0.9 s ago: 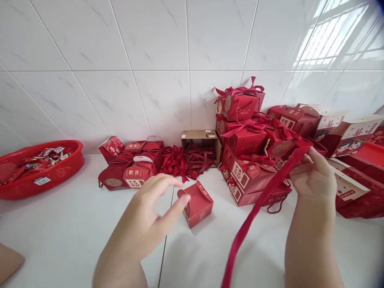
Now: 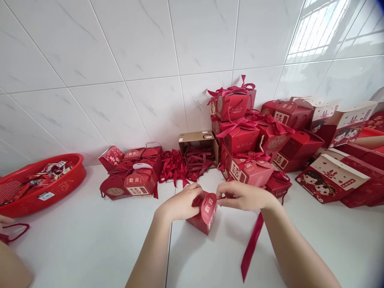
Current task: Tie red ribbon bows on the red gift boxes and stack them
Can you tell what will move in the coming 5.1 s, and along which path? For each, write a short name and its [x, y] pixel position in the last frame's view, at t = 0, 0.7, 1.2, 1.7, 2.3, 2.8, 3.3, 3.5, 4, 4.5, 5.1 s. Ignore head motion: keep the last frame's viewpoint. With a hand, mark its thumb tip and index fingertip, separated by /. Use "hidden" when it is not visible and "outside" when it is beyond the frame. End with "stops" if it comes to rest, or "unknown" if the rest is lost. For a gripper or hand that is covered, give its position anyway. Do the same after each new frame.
small red gift box: [203, 213] [202, 212] [202, 213] [202, 214] [201, 214] [201, 215] [199, 214] [198, 214] [199, 212] [206, 214] [208, 222]
long red satin ribbon: [260, 222] [233, 215] [233, 215] [233, 218] [233, 217] [232, 216] [231, 214] [249, 236] [211, 211] [220, 219] [224, 232]
left hand: [201, 207]/[204, 204] [201, 204]/[203, 195] [201, 205]/[205, 198] [202, 205]/[208, 200] [202, 205]/[206, 199] [201, 205]/[207, 204] [197, 188]/[200, 194] [197, 183]/[200, 188] [189, 208]/[188, 204] [195, 196]/[197, 194] [192, 205]/[202, 192]
right hand: [220, 203]/[223, 206] [216, 194]/[221, 196] [212, 201]/[215, 194] [211, 207]/[214, 199] [209, 206]/[213, 198] [206, 204]/[209, 199] [207, 198]/[208, 188] [203, 197]/[201, 189] [241, 181]/[245, 176] [216, 175]/[216, 189] [199, 204]/[215, 206]

